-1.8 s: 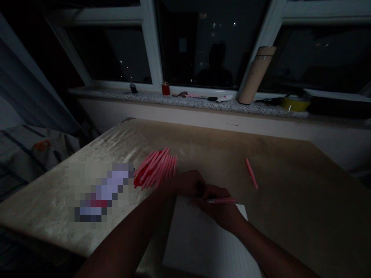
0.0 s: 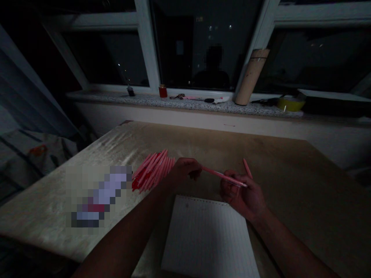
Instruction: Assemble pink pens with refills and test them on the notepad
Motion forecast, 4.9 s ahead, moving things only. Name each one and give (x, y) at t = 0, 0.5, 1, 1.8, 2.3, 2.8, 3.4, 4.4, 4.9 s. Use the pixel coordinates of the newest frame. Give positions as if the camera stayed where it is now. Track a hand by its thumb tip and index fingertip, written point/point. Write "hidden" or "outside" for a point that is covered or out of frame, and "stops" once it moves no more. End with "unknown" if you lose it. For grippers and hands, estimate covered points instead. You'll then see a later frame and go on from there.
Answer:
pink pen: (224, 177) (220, 173) (253, 165) stops
pink pen (barrel): hidden hidden hidden hidden hidden hidden hidden (199, 169) (216, 177)
left hand: (201, 165)/(199, 174) (203, 163)/(203, 170) (207, 172)/(206, 173) (208, 176)/(207, 174) (205, 177)/(206, 174) (204, 178)/(207, 176) (172, 167)/(170, 169) (193, 174)/(189, 175) (206, 181)/(206, 178)
right hand: (236, 177)/(228, 176) (222, 179)/(221, 178) (250, 168)/(254, 173) (250, 171)/(255, 178) (251, 171)/(253, 177) (249, 166)/(251, 173) (228, 175)/(229, 181) (226, 176)/(225, 180) (225, 174)/(225, 177)

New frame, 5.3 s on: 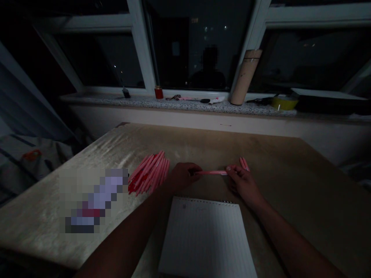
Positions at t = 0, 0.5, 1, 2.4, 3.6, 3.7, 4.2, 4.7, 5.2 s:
pink pen (barrel): (212, 173) (213, 171) (212, 172) (220, 175) (220, 174) (217, 174) (215, 173) (213, 173) (213, 175)
left hand: (201, 177)/(202, 173) (200, 175)/(202, 170) (201, 175)/(202, 171) (207, 179)/(203, 186) (204, 175)/(200, 181) (203, 172)/(199, 179) (201, 167)/(195, 178) (199, 165)/(194, 177) (196, 162)/(190, 178)
right hand: (227, 168)/(227, 172) (230, 166)/(228, 172) (227, 169)/(232, 180) (239, 162)/(227, 171) (238, 164)/(227, 168) (232, 167)/(228, 169) (226, 171)/(226, 173) (225, 173)/(224, 175) (220, 178)/(217, 174)

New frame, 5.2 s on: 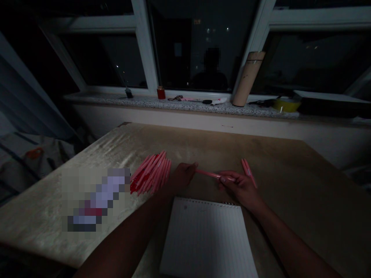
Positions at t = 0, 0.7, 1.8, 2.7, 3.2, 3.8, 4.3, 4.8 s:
left hand: (198, 163)/(191, 178) (198, 166)/(193, 174) (203, 171)/(197, 177) (214, 183)/(213, 181) (214, 187)/(213, 184) (211, 184)/(209, 182) (205, 173)/(200, 181) (205, 170)/(197, 183)
right hand: (222, 179)/(219, 175) (226, 176)/(222, 174) (222, 182)/(219, 179) (222, 183)/(222, 183) (222, 186)/(222, 185) (219, 185)/(215, 184) (223, 182)/(219, 186) (223, 182)/(219, 182)

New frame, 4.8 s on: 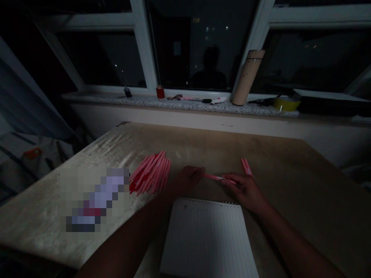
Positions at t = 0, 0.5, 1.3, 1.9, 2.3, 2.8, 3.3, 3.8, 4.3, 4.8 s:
pink pen (barrel): (212, 177) (212, 176) (210, 176) (210, 175) (209, 177) (209, 177) (205, 174) (207, 177) (204, 174) (201, 168)
left hand: (205, 170)/(197, 183) (205, 171)/(200, 179) (203, 167)/(198, 185) (203, 168)/(200, 181) (203, 167)/(197, 185) (205, 171)/(200, 181) (200, 164)/(193, 180) (204, 169)/(197, 183) (202, 168)/(195, 179) (198, 167)/(195, 171)

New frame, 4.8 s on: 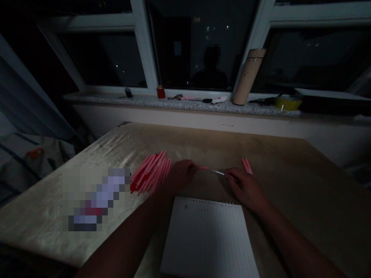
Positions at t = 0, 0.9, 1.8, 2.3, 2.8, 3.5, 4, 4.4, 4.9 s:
pink pen (barrel): (201, 168) (204, 175) (202, 175) (205, 175) stops
white pen refill: (219, 172) (214, 178) (216, 178) (209, 182) (210, 182) (209, 183) stops
pink pen cap: (230, 177) (226, 181) (227, 182) (222, 184) (223, 185) (232, 179) (227, 180) (221, 179) hidden
left hand: (198, 167)/(195, 171) (209, 178)/(206, 176) (195, 178)/(194, 178) (202, 185)/(201, 180) (204, 186)/(208, 178) (193, 183)/(194, 182) (197, 184)/(198, 184) stops
right hand: (228, 177)/(225, 178) (223, 181)/(219, 183) (224, 181)/(222, 183) (219, 185)/(217, 187) (220, 185)/(217, 188) (228, 180)/(227, 183) (226, 181)/(222, 184) (224, 183)/(216, 180) (226, 184)/(216, 183)

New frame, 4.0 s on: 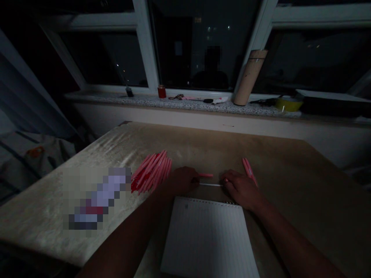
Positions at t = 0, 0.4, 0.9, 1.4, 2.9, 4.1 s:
pink pen cap: (227, 181) (221, 179) hidden hidden (221, 175) (219, 176)
left hand: (198, 184)/(198, 184) (197, 186)/(198, 185) (197, 186)/(197, 186) (198, 186)/(197, 185) (198, 186)/(197, 185) (202, 177)/(198, 178)
right hand: (226, 182)/(222, 184) (224, 183)/(217, 181) (226, 184)/(217, 183) (227, 186)/(216, 184) (229, 179)/(219, 174) (225, 181)/(220, 180)

